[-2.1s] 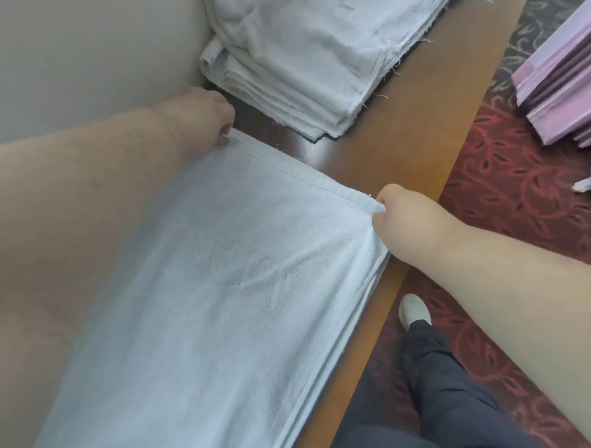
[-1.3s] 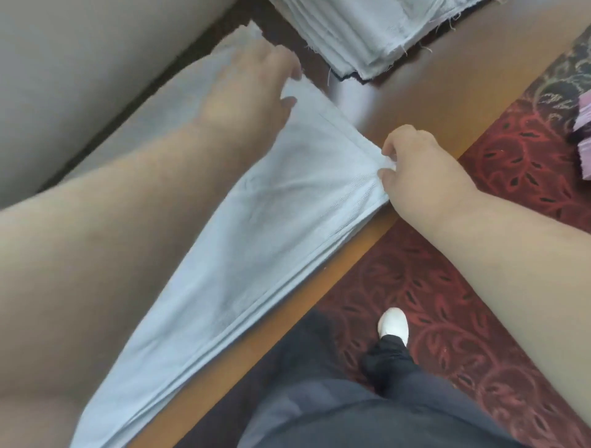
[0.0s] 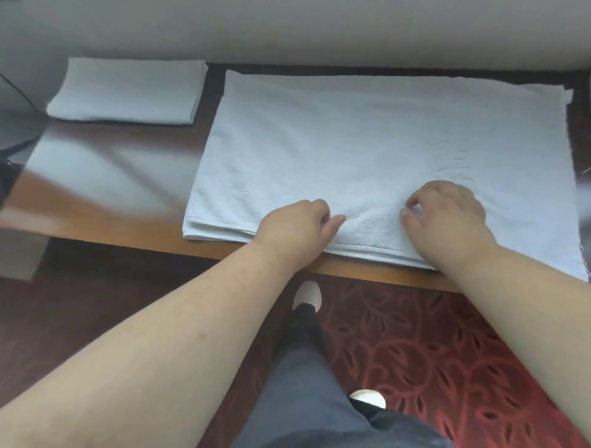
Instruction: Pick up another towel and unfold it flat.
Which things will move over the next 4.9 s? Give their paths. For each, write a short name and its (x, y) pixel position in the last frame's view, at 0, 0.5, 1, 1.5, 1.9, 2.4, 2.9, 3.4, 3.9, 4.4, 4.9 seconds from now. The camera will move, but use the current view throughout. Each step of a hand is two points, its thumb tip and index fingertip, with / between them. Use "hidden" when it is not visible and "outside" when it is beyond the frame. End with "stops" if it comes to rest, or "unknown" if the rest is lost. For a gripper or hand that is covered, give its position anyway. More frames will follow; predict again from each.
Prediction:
white towel with embossed lettering: (383, 162) (368, 149) (367, 143) (371, 147) (376, 149) (383, 123) (398, 193) (413, 194) (395, 197) (394, 210) (389, 160)
left hand: (336, 214)/(320, 222) (264, 185)/(246, 154) (271, 125)/(266, 85) (286, 90)/(262, 74) (291, 85)/(279, 59) (335, 102)/(351, 74) (487, 128)/(495, 106) (551, 121)/(561, 93) (537, 95)/(548, 79) (532, 95)/(540, 68) (322, 152)/(319, 128)
right hand: (406, 207)/(412, 204) (352, 196)/(360, 176) (293, 162)/(298, 133) (294, 165)/(301, 141) (292, 158)/(299, 130) (351, 129)/(338, 124) (491, 138)/(503, 110) (525, 183)/(566, 176) (553, 232)/(583, 220) (551, 232)/(584, 233) (369, 223)/(386, 191)

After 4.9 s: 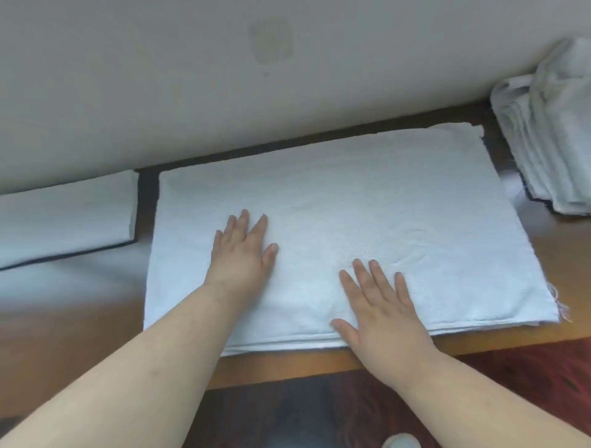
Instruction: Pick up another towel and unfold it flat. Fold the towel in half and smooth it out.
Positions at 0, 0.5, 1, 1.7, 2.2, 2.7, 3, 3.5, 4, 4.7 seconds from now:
white towel with embossed lettering: (337, 236) (326, 244) (240, 196) (235, 201) (292, 279) (348, 203) (429, 206) (420, 205) (407, 219) (349, 220)
left hand: (270, 243)/(260, 216) (199, 321)/(191, 297) (159, 297)/(134, 278) (165, 285)/(165, 280) (266, 265)/(267, 258) (445, 258)/(434, 252) (580, 241)/(571, 232) (525, 227)/(518, 221) (363, 170)/(361, 152) (294, 266)/(266, 268)
right hand: (336, 315)/(344, 269) (242, 317)/(245, 278) (135, 216)/(157, 188) (155, 199)/(162, 201) (268, 171)/(245, 158) (396, 144)/(375, 100) (501, 146)/(477, 104) (496, 173)/(480, 147) (408, 255)/(421, 219) (361, 220)/(373, 190)

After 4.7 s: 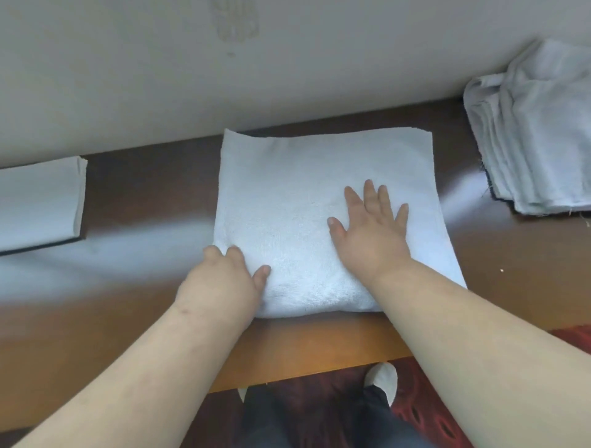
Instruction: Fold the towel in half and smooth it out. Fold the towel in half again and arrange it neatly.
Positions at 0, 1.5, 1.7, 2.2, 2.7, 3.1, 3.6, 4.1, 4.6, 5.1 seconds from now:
white towel with embossed lettering: (323, 217) (324, 204) (318, 207) (311, 210) (312, 209) (315, 204) (315, 206) (317, 213) (314, 211) (317, 239)
left hand: (264, 263)/(234, 264) (257, 175)/(235, 150) (268, 169)/(251, 140) (283, 188)/(276, 157) (261, 176)/(236, 152) (239, 189)/(210, 157) (235, 277)/(214, 246) (209, 281)/(207, 288) (253, 321)/(242, 277) (221, 352)/(229, 312)
right hand: (335, 217)/(350, 186) (338, 215)/(340, 183) (335, 215)/(336, 181) (332, 182)/(337, 169) (340, 142)/(356, 113) (374, 147)/(373, 125) (407, 231)/(419, 196) (360, 288)/(362, 242) (413, 287)/(410, 244) (453, 303)/(440, 280)

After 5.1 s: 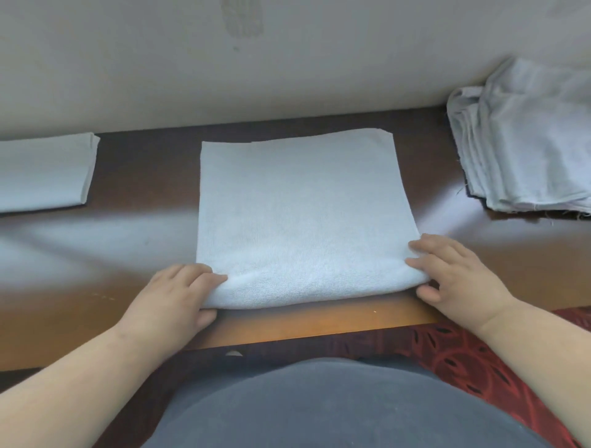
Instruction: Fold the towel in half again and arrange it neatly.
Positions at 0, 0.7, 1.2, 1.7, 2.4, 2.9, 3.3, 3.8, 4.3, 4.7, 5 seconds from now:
white towel with embossed lettering: (303, 217) (302, 173) (296, 160) (296, 157) (294, 155) (295, 154) (294, 158) (292, 152) (295, 157) (289, 150) (295, 154)
left hand: (206, 314)/(216, 278) (181, 161)/(186, 155) (209, 109)/(213, 137) (209, 138)/(204, 145) (270, 130)/(272, 113) (286, 143)/(293, 127) (254, 121)/(248, 127) (273, 99)/(280, 95) (252, 132)/(259, 121) (219, 128)/(222, 109) (235, 152)/(234, 130)
right hand: (424, 284)/(414, 263) (430, 143)/(437, 136) (387, 114)/(393, 119) (385, 129)/(386, 148) (367, 127)/(389, 120) (314, 140)/(311, 123) (323, 138)/(344, 116) (330, 125)/(333, 114) (349, 138)/(374, 120) (335, 127)/(336, 109) (321, 144)/(340, 126)

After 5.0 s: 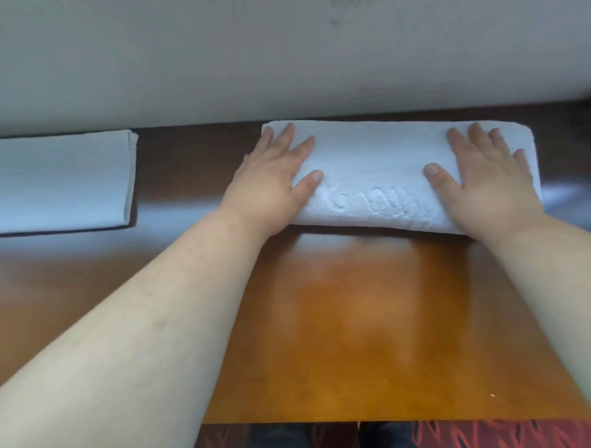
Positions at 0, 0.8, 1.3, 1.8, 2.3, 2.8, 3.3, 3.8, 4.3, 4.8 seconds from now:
white towel with embossed lettering: (392, 174) (295, 175) (386, 177) (418, 187) (425, 226) (240, 287) outside outside outside outside
left hand: (317, 172)/(312, 137) (267, 195)/(258, 220) (278, 181)/(267, 195) (292, 186)/(291, 200) (259, 196)/(271, 236) outside/(51, 301) outside outside outside outside
right hand: (432, 163)/(452, 132) (268, 157)/(264, 132) (454, 182)/(468, 153) (498, 183)/(495, 194) (513, 160)/(471, 190) (397, 148)/(358, 176) (73, 152)/(91, 173) (47, 114)/(54, 133) (92, 141)/(128, 155) (94, 132)/(142, 141)

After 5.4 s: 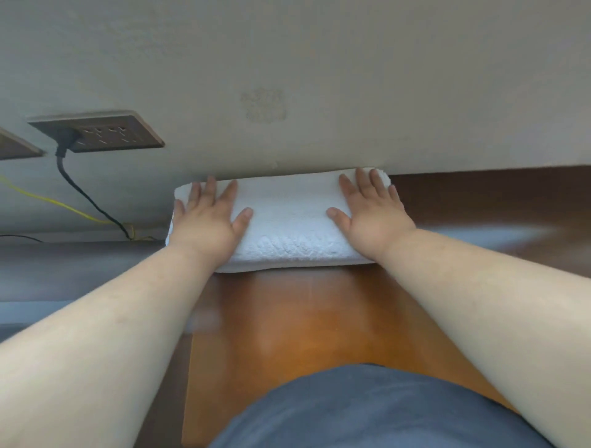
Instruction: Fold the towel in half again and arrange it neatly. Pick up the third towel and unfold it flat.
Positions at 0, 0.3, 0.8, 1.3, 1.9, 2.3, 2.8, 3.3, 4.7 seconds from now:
white towel with embossed lettering: (284, 220) (299, 226) (432, 264) hidden hidden hidden hidden hidden hidden
left hand: (245, 210)/(228, 184) (281, 210)/(269, 183) outside unknown
right hand: (330, 208)/(344, 176) (414, 203)/(428, 171) outside unknown

